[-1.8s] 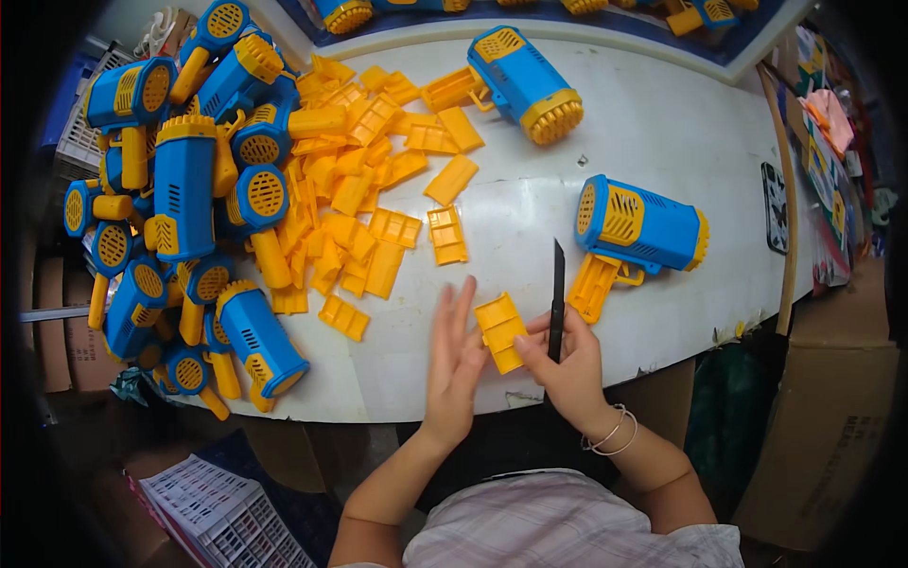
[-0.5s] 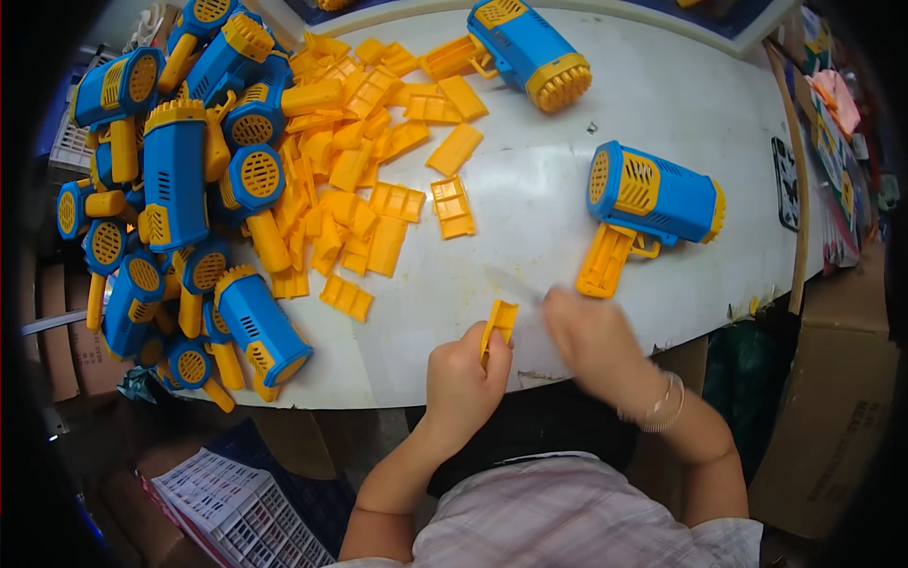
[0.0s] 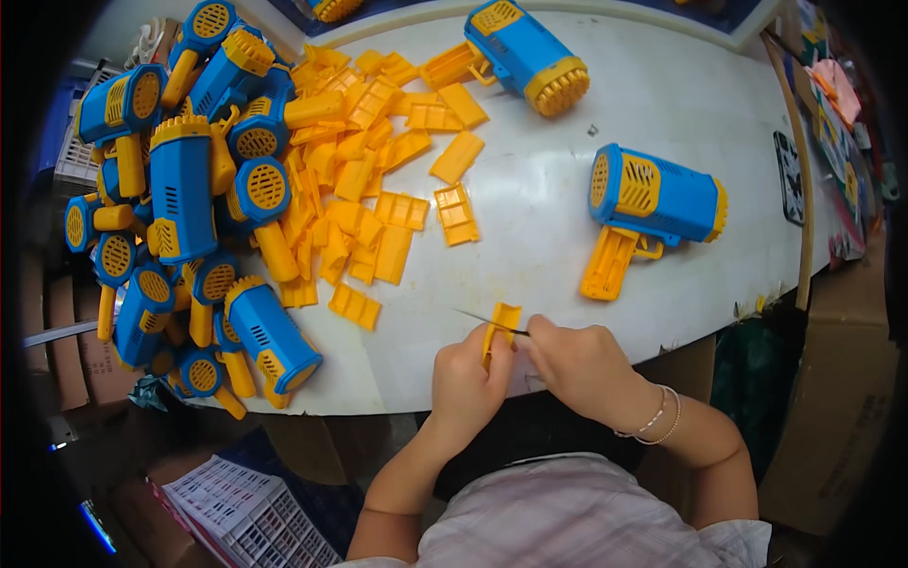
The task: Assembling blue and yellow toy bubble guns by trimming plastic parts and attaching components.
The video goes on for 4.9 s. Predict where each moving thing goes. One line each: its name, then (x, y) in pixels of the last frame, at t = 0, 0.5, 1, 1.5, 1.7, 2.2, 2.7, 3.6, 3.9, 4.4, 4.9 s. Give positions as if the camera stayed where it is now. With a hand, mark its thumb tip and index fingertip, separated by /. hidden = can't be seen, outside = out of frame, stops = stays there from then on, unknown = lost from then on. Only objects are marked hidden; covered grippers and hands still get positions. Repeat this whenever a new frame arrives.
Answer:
black craft knife: (508, 329) (520, 311) (532, 283) (525, 329) (532, 326) (517, 312) (531, 294) (551, 293) (571, 301) (515, 327) (513, 341)
yellow plastic battery cover: (501, 327) (500, 326) (498, 332) (498, 328) (498, 330) (496, 328) (496, 340) (494, 328) (507, 340) (497, 339) (487, 345)
left hand: (500, 337)/(502, 347) (503, 339)/(505, 351) (502, 339)/(495, 351) (499, 337)/(494, 348) (501, 338)/(499, 351) (496, 330)/(507, 352) (495, 344)/(506, 365) (489, 341)/(468, 290) (504, 345)/(509, 350) (495, 331)/(511, 343) (485, 342)/(502, 354)
right hand: (535, 331)/(550, 332) (541, 322)/(556, 325) (533, 337)/(551, 337) (538, 333)/(558, 334) (538, 338)/(555, 337) (530, 341)/(553, 341) (545, 328)/(562, 332) (525, 338)/(529, 325) (539, 318)/(539, 292) (534, 344)/(552, 343) (533, 340)/(552, 343)

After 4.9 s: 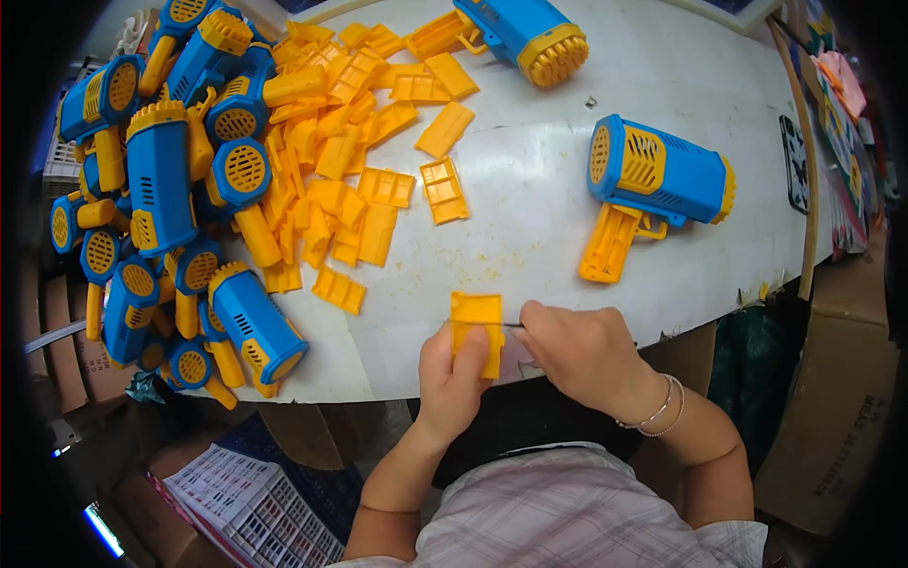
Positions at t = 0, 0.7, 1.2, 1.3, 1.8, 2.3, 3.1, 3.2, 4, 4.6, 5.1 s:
black craft knife: (506, 325) (513, 280) (524, 256) (494, 323) (509, 305) (520, 256) (551, 270) (562, 262) (634, 274) (638, 312) (631, 341)
yellow plastic battery cover: (478, 329) (466, 321) (465, 327) (466, 318) (463, 319) (464, 323) (483, 339) (483, 340) (575, 295) (585, 330) (604, 358)
blue and yellow bubble gun: (658, 176) (658, 176) (658, 176) (658, 176) (658, 176) (658, 176) (658, 176) (658, 176) (619, 195) (617, 228) (595, 260)
left hand: (476, 326)/(494, 339) (462, 318)/(478, 345) (463, 320)/(473, 352) (462, 316)/(472, 347) (459, 316)/(469, 349) (460, 317)/(470, 352) (482, 329)/(499, 354) (481, 333)/(501, 356) (579, 296)/(565, 258) (581, 319)/(571, 313) (595, 359)/(600, 313)
right hand: (527, 325)/(548, 328) (535, 329)/(542, 330) (537, 302)/(554, 306) (521, 326)/(543, 327) (528, 315)/(541, 316) (532, 310)/(547, 312) (509, 325)/(506, 307) (521, 307)/(518, 298) (607, 305)/(610, 275) (617, 338)/(610, 308) (589, 395)/(598, 344)

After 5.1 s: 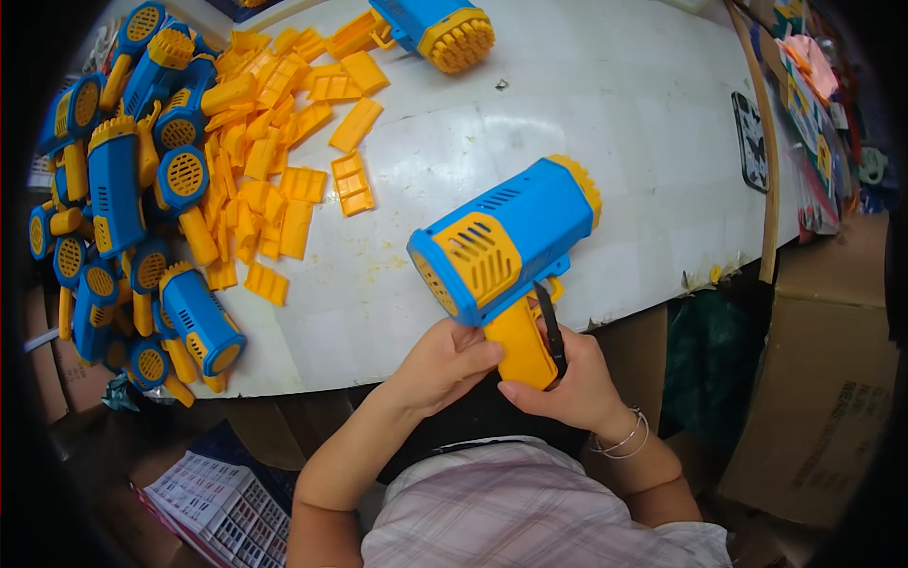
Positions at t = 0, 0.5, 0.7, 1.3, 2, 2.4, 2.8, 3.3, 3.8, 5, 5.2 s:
black craft knife: (550, 327) (528, 334) (543, 328) (540, 307) (540, 257) (533, 166) (484, 39) (516, 219) (449, 259) (413, 317) (424, 268)
yellow plastic battery cover: (519, 345) (504, 339) (517, 331) (514, 309) hidden hidden hidden hidden hidden hidden hidden
blue and yellow bubble gun: (505, 241) (485, 235) (501, 233) (515, 214) hidden hidden (57, 187) stops
blue and yellow bubble gun: (430, 21) (430, 21) (430, 21) (430, 21) (430, 21) (430, 21) (431, 10) (475, 122) stops
yellow plastic battery cover: (353, 185) (353, 185) (353, 185) (353, 185) (353, 185) (353, 185) (353, 185) (351, 178) (409, 297) (359, 316) (354, 323)
left hand: (503, 345)/(518, 297) (491, 337)/(499, 306) (496, 337)/(508, 309) (489, 308)/(507, 295) unknown
right hand: (504, 385)/(515, 331) (487, 368)/(501, 321) (496, 368)/(502, 317) (492, 336)/(497, 307) (517, 259)/(506, 277) (501, 193)/(514, 171) (456, 49)/(485, 9) (509, 240)/(512, 213) (438, 299)/(439, 281) (434, 314)/(448, 318) (445, 294)/(460, 297)

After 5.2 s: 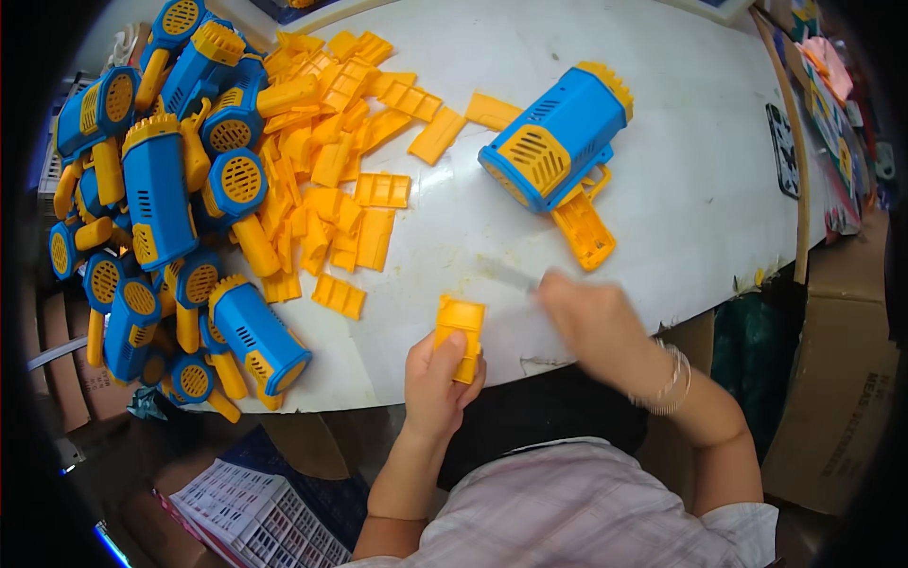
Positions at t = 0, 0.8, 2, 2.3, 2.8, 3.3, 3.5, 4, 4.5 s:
black craft knife: (516, 278) (519, 264) (506, 297) (525, 277) (561, 286) (550, 274) (511, 312) (497, 309) (509, 305)
yellow plastic battery cover: (458, 335) (474, 341) (474, 331) (487, 330) (513, 338) (485, 301) (505, 308) (504, 309) (513, 312)
left hand: (459, 331)/(478, 345) (464, 333)/(478, 354) (462, 321)/(469, 349) (474, 327)/(489, 350) (507, 343)/(507, 337) (499, 309)/(502, 314) (510, 314)/(513, 317) (500, 323)/(502, 335) (506, 325)/(508, 331)
right hand: (538, 304)/(551, 306) (533, 306)/(548, 310) (529, 322)/(545, 322) (532, 300)/(540, 300) (524, 310)/(532, 291) (552, 302)/(549, 298) (523, 322)/(535, 316) (531, 306)/(550, 311) (533, 312)/(552, 316)

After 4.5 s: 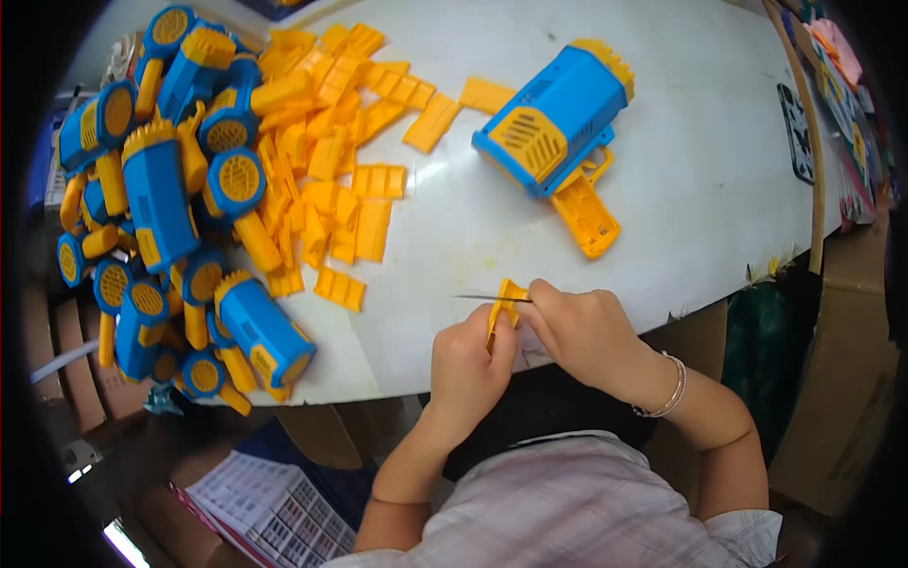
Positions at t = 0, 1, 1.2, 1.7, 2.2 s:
black craft knife: (505, 298) (527, 271) (536, 260) (523, 304) (510, 310)

